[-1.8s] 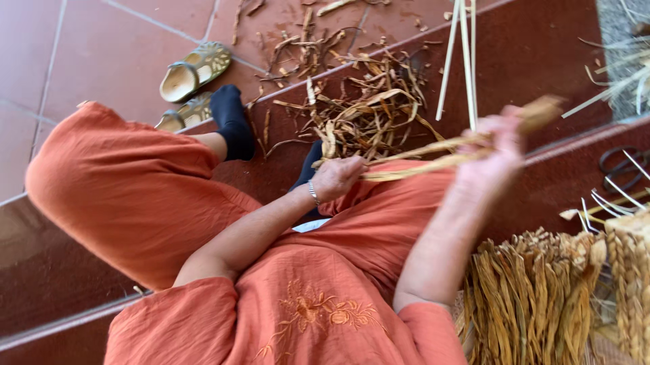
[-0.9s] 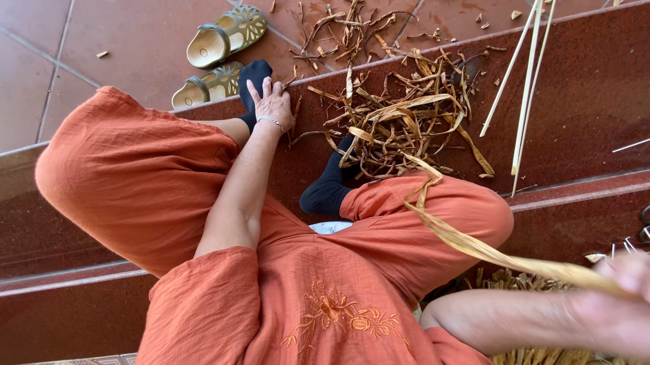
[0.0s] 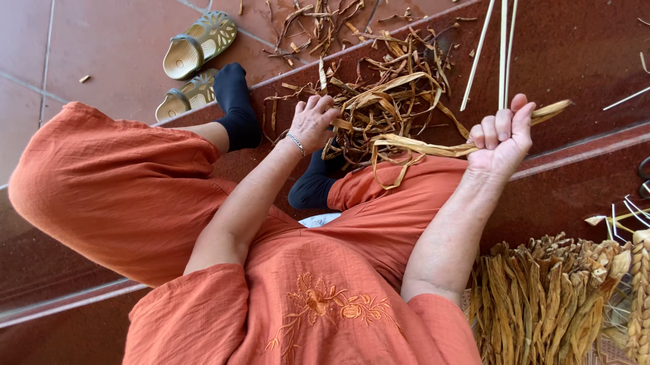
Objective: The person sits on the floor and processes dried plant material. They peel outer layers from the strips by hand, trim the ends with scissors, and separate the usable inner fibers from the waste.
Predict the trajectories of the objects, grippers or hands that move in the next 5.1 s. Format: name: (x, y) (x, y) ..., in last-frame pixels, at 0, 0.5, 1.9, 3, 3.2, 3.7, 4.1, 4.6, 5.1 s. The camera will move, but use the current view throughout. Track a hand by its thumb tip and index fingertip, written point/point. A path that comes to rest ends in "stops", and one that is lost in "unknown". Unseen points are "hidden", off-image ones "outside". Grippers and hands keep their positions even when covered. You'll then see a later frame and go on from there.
bundle of dried plant strips: (462, 149) (462, 119) (441, 148) (437, 155) (441, 155) (454, 148) (443, 142) (445, 141) (443, 131)
left hand: (334, 125)/(338, 109) (374, 120)/(376, 120) (355, 116)/(353, 120) (393, 145)/(387, 155) (379, 156)/(373, 168) (350, 120)/(350, 122) (342, 129)/(338, 131) (302, 95)/(296, 95) (280, 81)/(268, 86)
right hand: (538, 104)/(520, 98) (451, 109)/(440, 110) (487, 113)/(467, 114) (497, 119)/(474, 124) (512, 122)/(492, 120) (521, 124)/(507, 122) (501, 119)/(485, 121) (469, 119)/(468, 113) (501, 122)/(482, 115)

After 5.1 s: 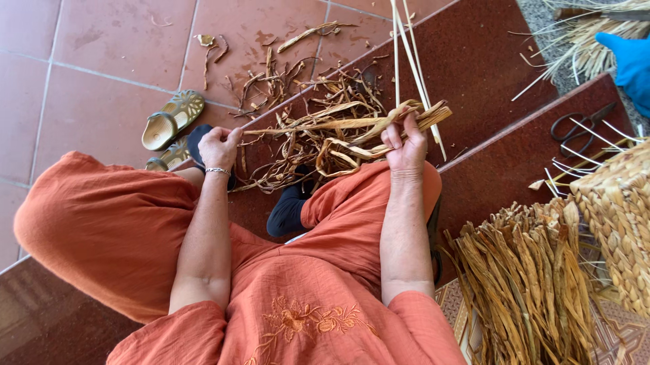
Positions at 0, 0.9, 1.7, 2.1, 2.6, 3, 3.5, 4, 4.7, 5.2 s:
bundle of dried plant strips: (378, 130) (360, 139) (339, 140) (330, 140) (327, 139) (326, 144) (326, 154) (310, 161) (331, 149) (328, 143)
left hand: (240, 121)/(232, 128) (335, 131)/(333, 140) (297, 109)/(298, 94) (289, 100)/(277, 90) (262, 88)/(267, 87) (247, 87)/(240, 95) (250, 88)/(246, 86) (226, 83)/(240, 87) (262, 97)/(269, 105) (325, 127)/(327, 120)
right hand: (414, 109)/(399, 108) (341, 142)/(341, 126) (325, 144)/(321, 145) (312, 151)/(321, 149) (316, 139)/(313, 137) (311, 147)/(312, 148) (312, 155)/(310, 155) (302, 158)/(296, 167) (326, 134)/(312, 127) (328, 126)/(313, 125)

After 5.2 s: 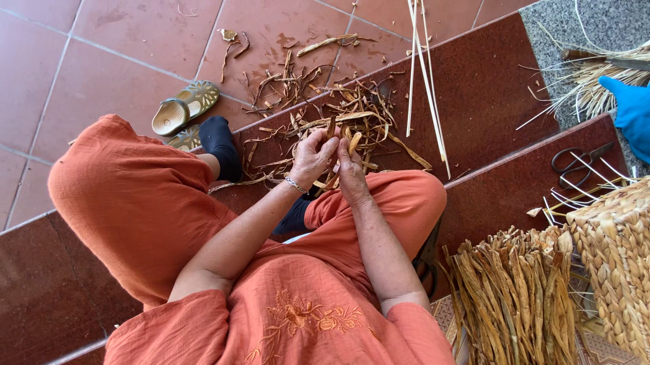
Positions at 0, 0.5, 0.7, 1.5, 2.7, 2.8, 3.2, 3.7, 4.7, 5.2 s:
bundle of dried plant strips: (341, 150) (343, 149) (348, 155) (337, 138) (333, 126) (336, 125) (346, 139) (352, 146) (358, 174) (360, 178)
large black scissors: (427, 262) (427, 262) (427, 262) (427, 262) (453, 312) (484, 357) (386, 317) (386, 286) (400, 271) (403, 268)
left hand: (341, 135)/(343, 128) (346, 140)/(351, 131) (361, 168)/(357, 134) (343, 136)/(347, 138) (336, 125)/(340, 123) (338, 127)/(342, 124) (349, 141)/(354, 141) (355, 149)/(358, 151) (360, 163)/(365, 182) (366, 170)/(368, 190)
right hand: (344, 134)/(328, 131) (352, 133)/(326, 125) (379, 139)/(339, 126) (435, 253)/(441, 250) (445, 274)/(449, 257) (461, 288)/(451, 254) (384, 245)/(375, 200) (380, 236)/(379, 191) (389, 228)/(378, 190) (388, 228)/(379, 194)

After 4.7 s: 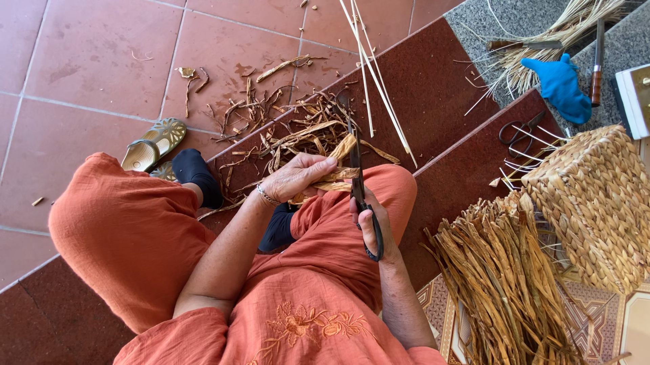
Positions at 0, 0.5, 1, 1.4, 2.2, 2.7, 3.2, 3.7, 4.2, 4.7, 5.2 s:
bundle of dried plant strips: (331, 170) (333, 174) (333, 174) (332, 176) (329, 175) (329, 175) (219, 125) (200, 95) (259, 151) (279, 144) (277, 157)
large black scissors: (362, 195) (361, 193) (355, 193) (356, 195) (354, 192) (354, 192) (450, 198) (435, 231) (423, 234) (418, 227) (418, 227)
left hand: (331, 160)/(339, 177) (337, 165)/(343, 183) (335, 164)/(342, 180) (334, 167)/(339, 185) (329, 165)/(333, 181) (330, 168)/(332, 185) (237, 121)/(240, 107) (213, 91)/(193, 74) (281, 142)/(277, 143) (293, 140)/(293, 135) (301, 155)/(304, 156)
right hand: (367, 211)/(352, 183) (366, 211)/(353, 186) (355, 209)/(339, 199) (362, 211)/(342, 197) (362, 213)/(341, 199) (363, 207)/(342, 195) (450, 201)/(436, 194) (419, 235)/(445, 231) (411, 250)/(437, 233) (423, 211)/(429, 205) (322, 168)/(313, 159)

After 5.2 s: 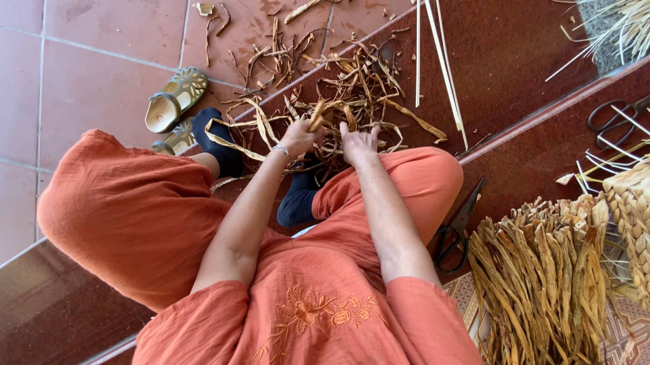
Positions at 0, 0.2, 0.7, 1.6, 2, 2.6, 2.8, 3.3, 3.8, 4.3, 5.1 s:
bundle of dried plant strips: (303, 127) (267, 111) (263, 106) (257, 105) (107, 143) (195, 103) (248, 108) (283, 115) (292, 126) (297, 125) (217, 104)
left hand: (330, 126)/(334, 127) (287, 96)/(293, 98) (285, 95)/(289, 104) (258, 76)/(275, 81) (43, 120)/(82, 110) (212, 80)/(222, 76) (274, 95)/(273, 89) (311, 115)/(310, 116) (313, 113)/(315, 125) (325, 118)/(329, 115) (239, 88)/(246, 80)
right hand: (353, 142)/(345, 128) (357, 162)/(355, 152) (335, 128)/(335, 130) (313, 155)/(310, 150) (333, 159)/(317, 147) (334, 109)/(340, 106) (335, 95)/(336, 95) (349, 105)/(352, 97) (320, 142)/(320, 135) (319, 144)/(327, 143) (392, 105)/(394, 79)

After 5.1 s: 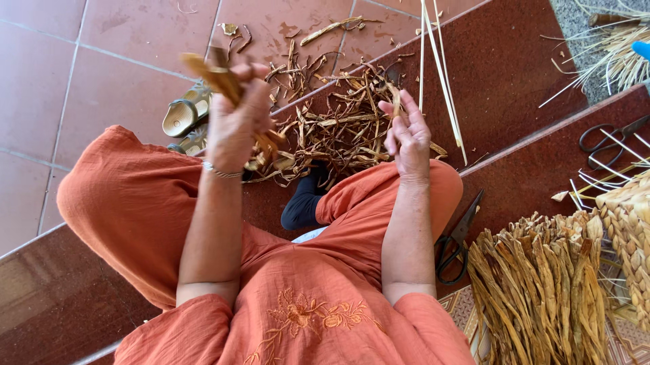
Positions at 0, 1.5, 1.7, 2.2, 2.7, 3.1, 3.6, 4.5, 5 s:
bundle of dried plant strips: (239, 101) (208, 99) (192, 106) (158, 123) (238, 97) (288, 113) (258, 106) (126, 161) (225, 100)
left hand: (261, 88)/(267, 82) (207, 73)/(222, 76) (178, 80)/(189, 79) (151, 103)/(157, 99) (258, 83)/(260, 77) (307, 104)/(311, 103) (274, 91)/(282, 97) (10, 184)/(45, 163) (242, 80)/(244, 81)
right hand: (397, 117)/(399, 94) (307, 161)/(307, 159) (304, 167)/(307, 168) (351, 116)/(348, 116) (367, 111)/(369, 101) (338, 114)/(344, 104) (329, 144)/(326, 132) (336, 153)/(338, 143) (343, 129)/(340, 118)

